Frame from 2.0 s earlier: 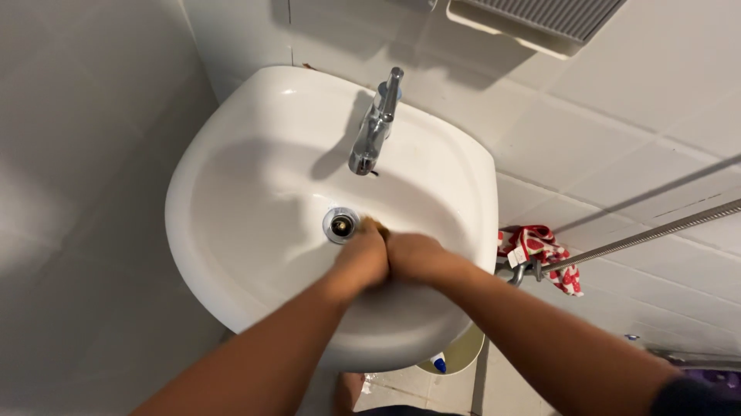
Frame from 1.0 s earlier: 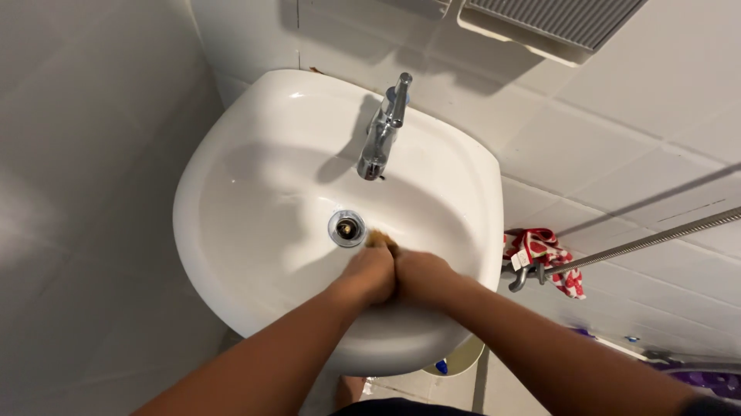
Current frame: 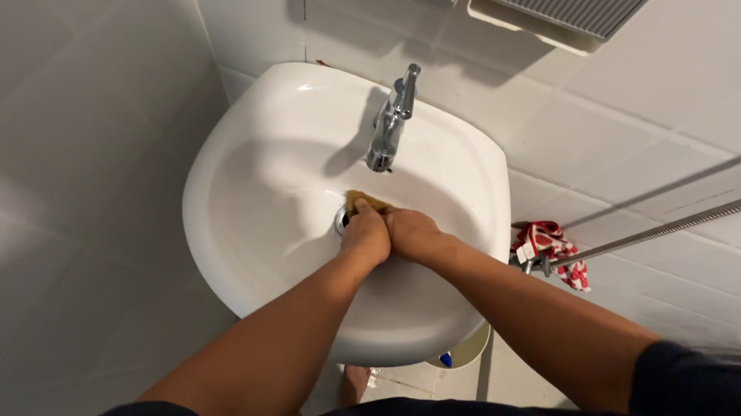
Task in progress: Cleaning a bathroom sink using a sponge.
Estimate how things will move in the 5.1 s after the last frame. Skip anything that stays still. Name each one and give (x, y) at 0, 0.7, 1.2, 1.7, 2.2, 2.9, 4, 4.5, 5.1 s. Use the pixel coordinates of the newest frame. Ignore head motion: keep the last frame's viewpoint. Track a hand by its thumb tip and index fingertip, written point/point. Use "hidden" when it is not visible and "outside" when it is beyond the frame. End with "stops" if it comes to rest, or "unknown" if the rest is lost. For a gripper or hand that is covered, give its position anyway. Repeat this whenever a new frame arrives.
yellow-brown scouring sponge: (367, 206) (364, 203) (381, 225) (402, 255) (379, 210) (373, 207) (401, 253) (391, 230) (367, 207)
left hand: (374, 212)/(360, 207) (363, 200)/(368, 221) (386, 245)/(371, 224) (397, 282)/(388, 257) (367, 205)/(375, 230) (371, 216)/(364, 218) (398, 272)/(394, 269) (385, 234)/(372, 227) (360, 206)/(365, 227)
right hand: (385, 239)/(386, 231) (384, 233)/(386, 230) (385, 268)/(397, 256) (410, 293)/(420, 287) (388, 253)/(394, 249) (380, 252)/(390, 242) (403, 299)/(414, 287) (395, 273)/(404, 264) (381, 247)/(388, 243)

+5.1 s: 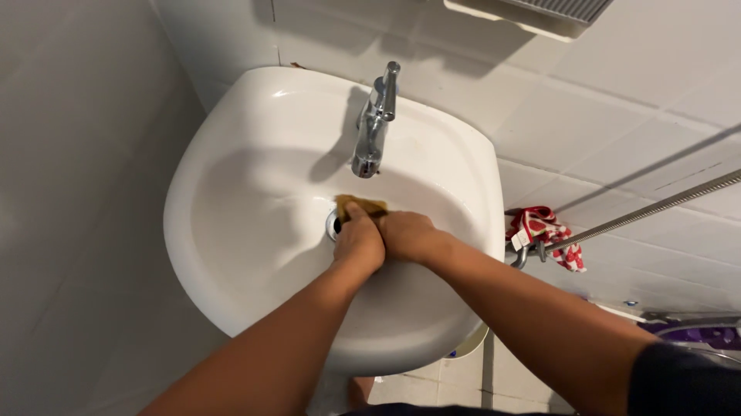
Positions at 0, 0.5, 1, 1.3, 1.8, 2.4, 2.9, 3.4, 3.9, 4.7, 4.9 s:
yellow-brown scouring sponge: (362, 208) (380, 220) (403, 267) (366, 210) (385, 285) (371, 281) (322, 215) (295, 270) (271, 298) (275, 306) (277, 279)
left hand: (355, 207)/(362, 227) (383, 235)/(369, 228) (398, 288)/(391, 275) (374, 224)/(355, 218) (370, 295)/(369, 298) (348, 294)/(350, 282) (314, 235)/(309, 214) (287, 260)/(288, 258) (242, 292)/(248, 280) (255, 290)/(259, 286) (269, 264)/(270, 261)
right hand: (379, 247)/(386, 243) (385, 265)/(394, 257) (402, 306)/(418, 290) (369, 271)/(381, 257) (376, 307)/(394, 305) (363, 303)/(376, 300) (308, 270)/(321, 271) (281, 294)/(289, 299) (268, 312)/(268, 309) (280, 310)/(277, 307) (273, 289)/(275, 285)

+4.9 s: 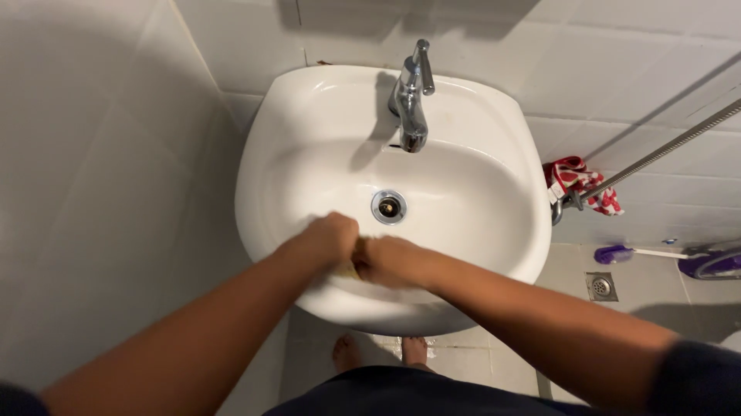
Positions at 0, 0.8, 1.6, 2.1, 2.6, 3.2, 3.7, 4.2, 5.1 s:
yellow-brown scouring sponge: (355, 259) (354, 214) (356, 225) (360, 277) (358, 187) (345, 182) (364, 252) (408, 256) (561, 133)
left hand: (345, 247)/(344, 245) (343, 237)/(347, 235) (350, 224)/(350, 218) (349, 269)/(345, 269) (348, 215)/(350, 207) (347, 211)/(347, 209) (352, 258)/(351, 250) (405, 262)/(400, 252) (543, 157)/(552, 130)
right hand: (357, 267)/(355, 265) (350, 252)/(355, 248) (354, 237)/(358, 236) (369, 278)/(363, 274) (359, 222)/(360, 199) (354, 218)/(354, 193) (362, 264)/(366, 260) (412, 260)/(418, 259) (565, 154)/(561, 138)

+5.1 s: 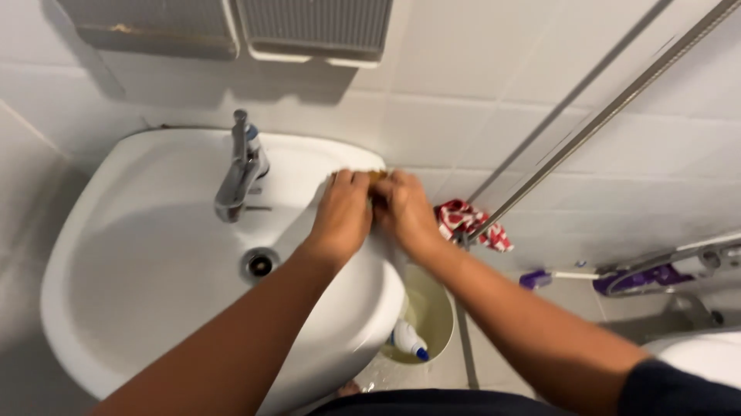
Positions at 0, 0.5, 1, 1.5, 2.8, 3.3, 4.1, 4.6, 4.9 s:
yellow-brown scouring sponge: (370, 183) (325, 158) (340, 181) (404, 208) (403, 183) (406, 169) (320, 149) (327, 150) (338, 144)
left hand: (361, 205)/(364, 180) (332, 172)/(321, 156) (347, 212)/(347, 195) (401, 238)/(408, 212) (404, 191)/(397, 178) (406, 182)/(397, 171) (333, 170)/(328, 162) (334, 185)/(331, 157) (346, 170)/(339, 148)
right hand: (375, 202)/(369, 188) (350, 184)/(339, 167) (363, 225)/(356, 198) (416, 240)/(420, 219) (409, 203)/(401, 182) (415, 194)/(405, 166) (341, 172)/(336, 151) (348, 184)/(337, 148) (363, 178)/(352, 151)

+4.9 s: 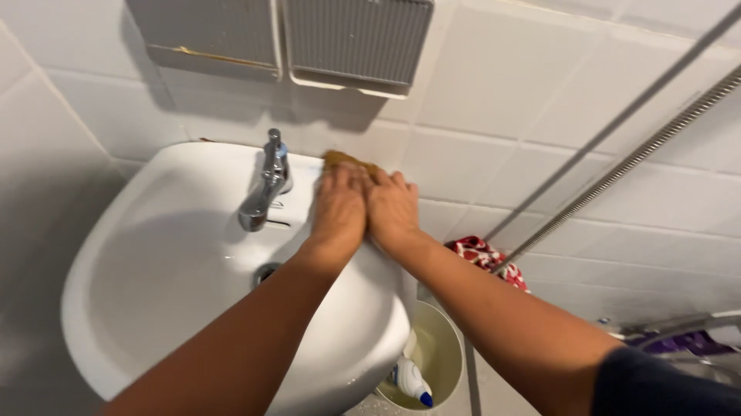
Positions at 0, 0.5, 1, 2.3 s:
yellow-brown scouring sponge: (350, 166) (334, 168) (419, 267) (384, 341)
left hand: (355, 191)/(351, 170) (348, 176)/(334, 166) (420, 275)/(421, 258) (370, 363)/(356, 350)
right hand: (370, 201)/(362, 174) (352, 196)/(348, 178) (427, 295)/(425, 264) (385, 344)/(359, 328)

